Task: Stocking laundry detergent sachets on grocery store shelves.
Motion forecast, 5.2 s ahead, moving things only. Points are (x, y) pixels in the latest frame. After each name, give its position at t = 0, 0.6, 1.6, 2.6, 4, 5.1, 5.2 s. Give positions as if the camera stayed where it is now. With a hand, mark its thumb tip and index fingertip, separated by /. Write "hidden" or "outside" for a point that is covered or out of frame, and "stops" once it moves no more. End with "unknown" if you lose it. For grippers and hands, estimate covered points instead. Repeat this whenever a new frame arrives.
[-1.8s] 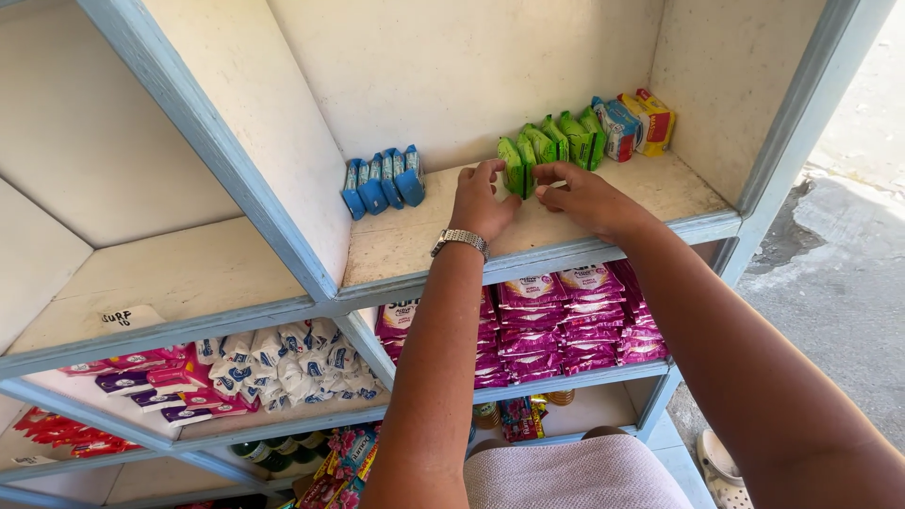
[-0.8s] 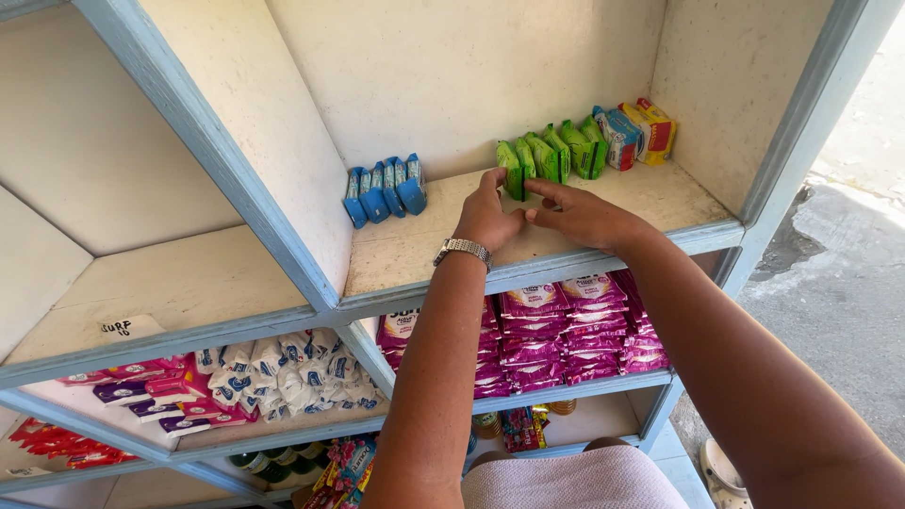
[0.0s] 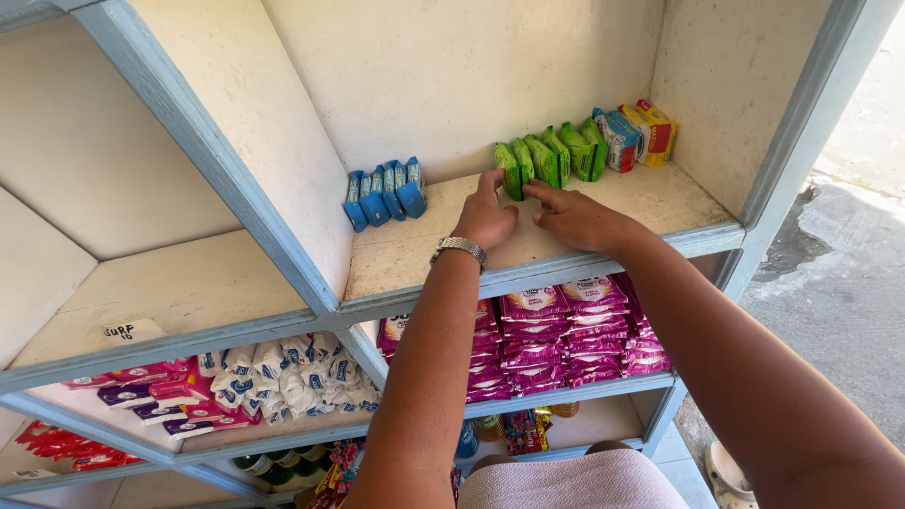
left hand: (512, 212)/(498, 171) (514, 197)/(496, 165) (520, 216)/(499, 166) (500, 205)/(501, 167) outside/(500, 469) outside outside
right hand: (532, 219)/(522, 189) (528, 226)/(520, 189) (533, 228)/(540, 193) (532, 226)/(535, 215) (590, 489)/(579, 457) outside/(571, 480) outside/(556, 492)

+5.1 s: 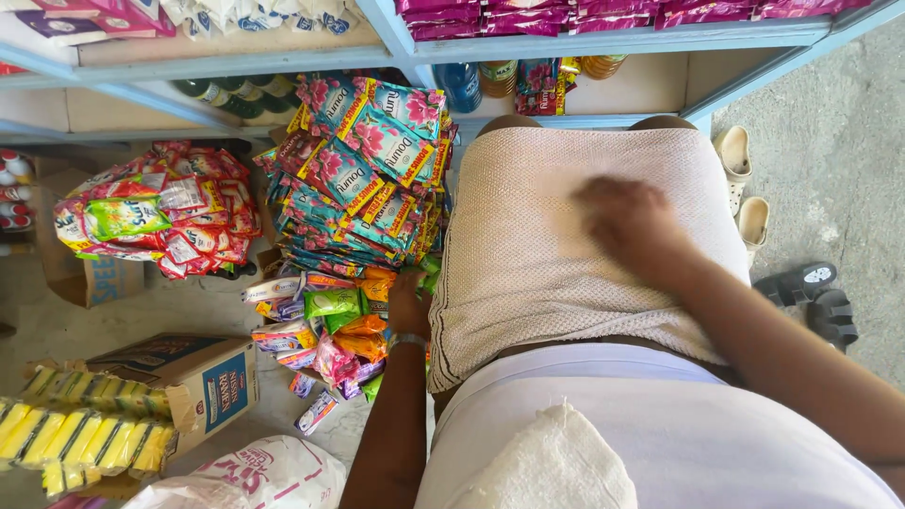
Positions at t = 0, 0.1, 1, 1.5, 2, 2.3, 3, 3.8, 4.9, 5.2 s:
green detergent twin pack: (428, 271) (428, 271) (428, 272) (427, 271) (409, 266) (379, 275) (467, 221) (551, 194) outside outside
left hand: (424, 292)/(422, 273) (422, 286)/(423, 262) (413, 285)/(416, 280) (412, 289)/(416, 284) (372, 283)/(367, 279) (345, 266)/(347, 265) (407, 197)/(420, 190) (513, 215)/(495, 187) outside outside
right hand: (598, 222)/(587, 189) (581, 230)/(567, 198) (579, 220)/(571, 193) (580, 219)/(573, 192) (585, 219)/(577, 193) (586, 220)/(579, 194) (568, 211)/(541, 191) (606, 190)/(584, 166) outside outside

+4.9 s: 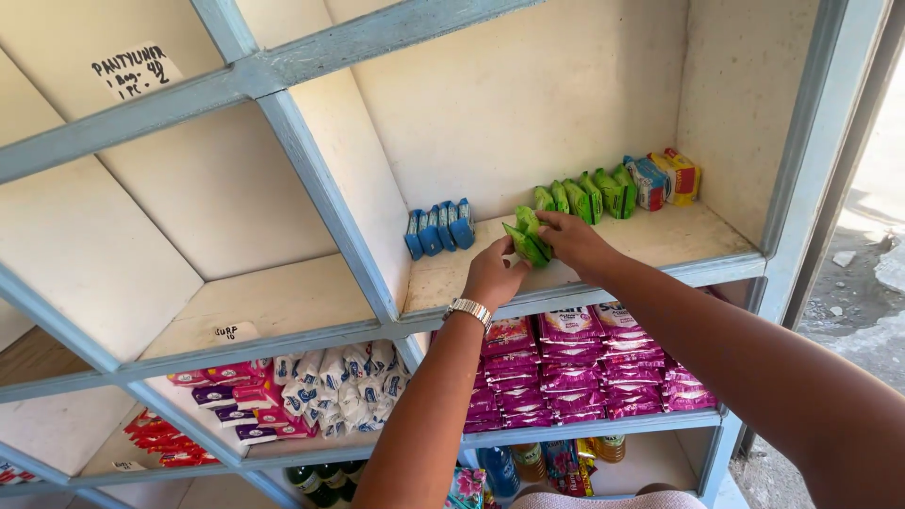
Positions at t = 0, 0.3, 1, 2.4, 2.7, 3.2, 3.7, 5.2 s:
left hand: (531, 262)/(518, 239) (526, 255)/(512, 230) (529, 254)/(508, 227) (513, 261)/(510, 225) (514, 263)/(511, 224) (516, 269)/(508, 225) (516, 269)/(502, 228) (510, 308)/(502, 283)
right hand: (539, 229)/(532, 215) (537, 237)/(532, 216) (536, 239)/(538, 229) (539, 264)/(527, 235) (542, 273)/(529, 238) (552, 268)/(559, 247) (547, 271)/(559, 240) (560, 363)/(555, 325)

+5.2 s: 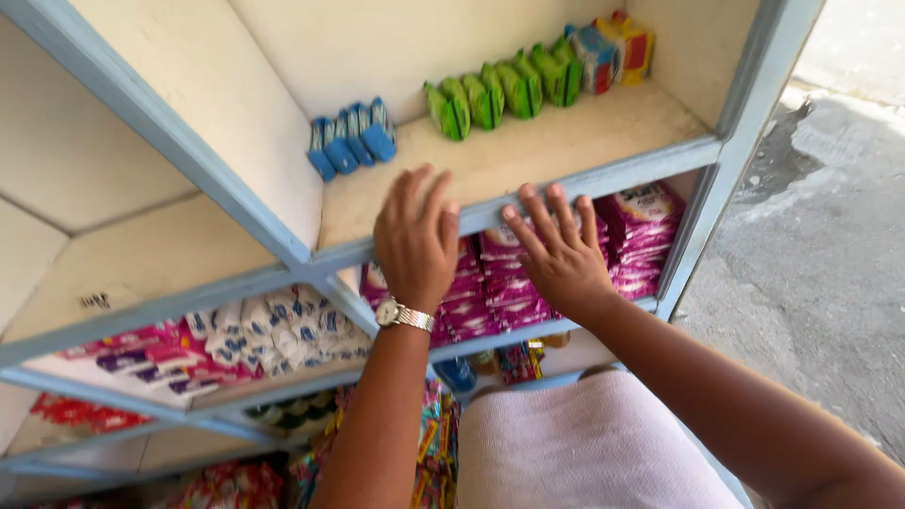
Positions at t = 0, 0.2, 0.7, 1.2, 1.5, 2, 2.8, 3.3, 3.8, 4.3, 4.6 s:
green detergent twin pack: hidden hidden (443, 496) (443, 496) (443, 496) outside (425, 503) (423, 476) (488, 432) (520, 427) (497, 344)
left hand: (453, 200)/(440, 170) (465, 283)/(448, 247) outside/(389, 485) outside/(430, 501) outside/(435, 506) outside/(432, 498) (405, 507)/(422, 503) (411, 485)/(422, 473) (508, 458)/(474, 404) (516, 467)/(493, 407) (518, 399)/(463, 327)
right hand: (514, 256)/(506, 214) (532, 327)/(515, 285) (568, 404)/(558, 384) (561, 404)/(552, 383) (564, 407)/(555, 385) (566, 408)/(559, 387) (571, 406)/(564, 384) (574, 411)/(566, 389) (525, 454)/(508, 416) (541, 430)/(530, 388) (530, 355)/(524, 324)

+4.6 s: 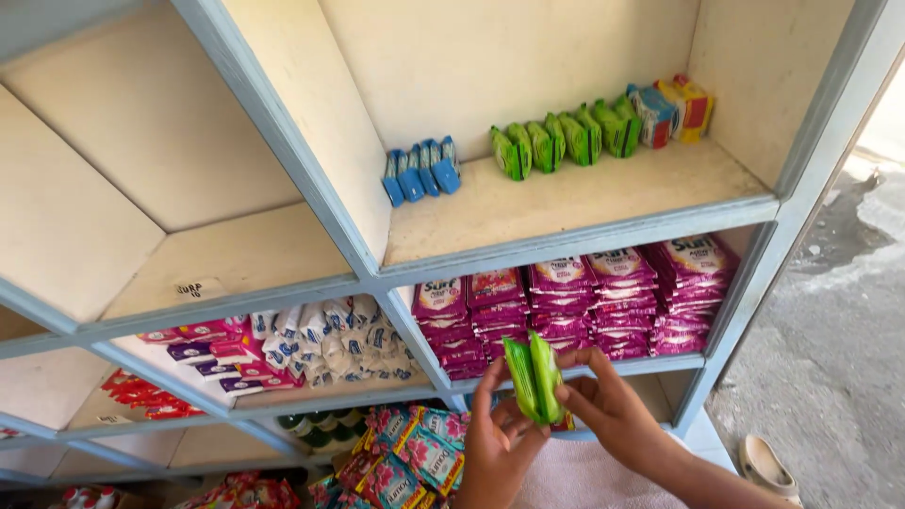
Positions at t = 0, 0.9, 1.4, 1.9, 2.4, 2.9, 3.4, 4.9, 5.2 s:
green detergent twin pack: (533, 379) (492, 186) (480, 169) (481, 162) (475, 158) (474, 158) (471, 156) stops
left hand: (549, 429)/(505, 360) (502, 212)/(479, 175) (498, 198)/(464, 164) (492, 199)/(467, 161) (482, 197)/(466, 156) (482, 206)/(466, 172) (485, 209)/(466, 169) (510, 324)/(496, 278) outside/(539, 489)
right hand: (562, 392)/(558, 365) (505, 195)/(502, 168) (498, 198)/(492, 168) (493, 201)/(492, 177) (493, 211)/(487, 177) (499, 204)/(483, 178) (497, 213)/(483, 180) (558, 373)/(537, 323) (597, 494)/(589, 476)

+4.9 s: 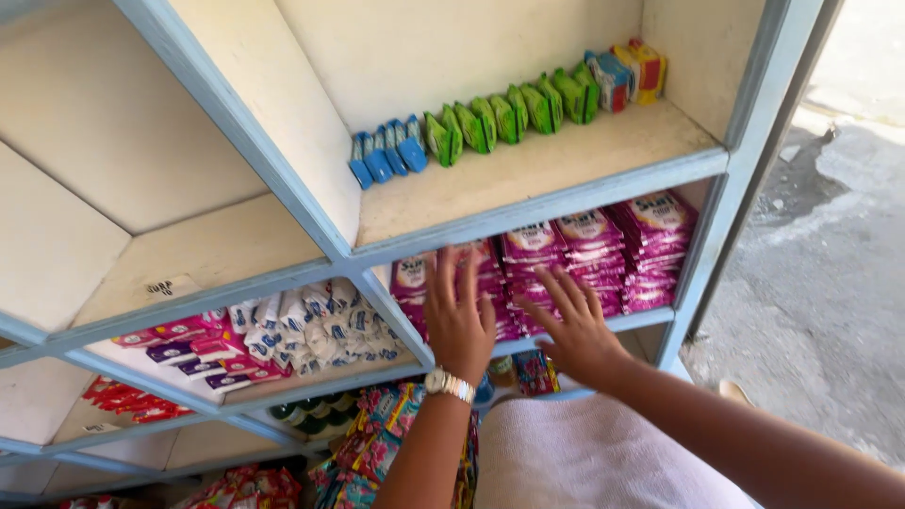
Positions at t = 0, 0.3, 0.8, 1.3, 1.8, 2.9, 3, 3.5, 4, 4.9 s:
green detergent twin pack: hidden hidden outside outside outside outside outside (484, 442) (549, 469) (562, 372)
left hand: (491, 303)/(473, 258) (536, 485)/(532, 458) outside/(422, 500) outside outside outside outside/(337, 498) (449, 437)/(457, 400) (536, 464)/(518, 425) (563, 409)/(538, 358)
right hand: (541, 346)/(517, 299) (588, 457)/(579, 441) (572, 417)/(563, 402) (563, 419)/(556, 403) (562, 420)/(554, 404) (560, 423)/(554, 407) (561, 427)/(554, 410) (528, 423)/(506, 418) (547, 452)/(537, 415) (586, 385)/(574, 345)

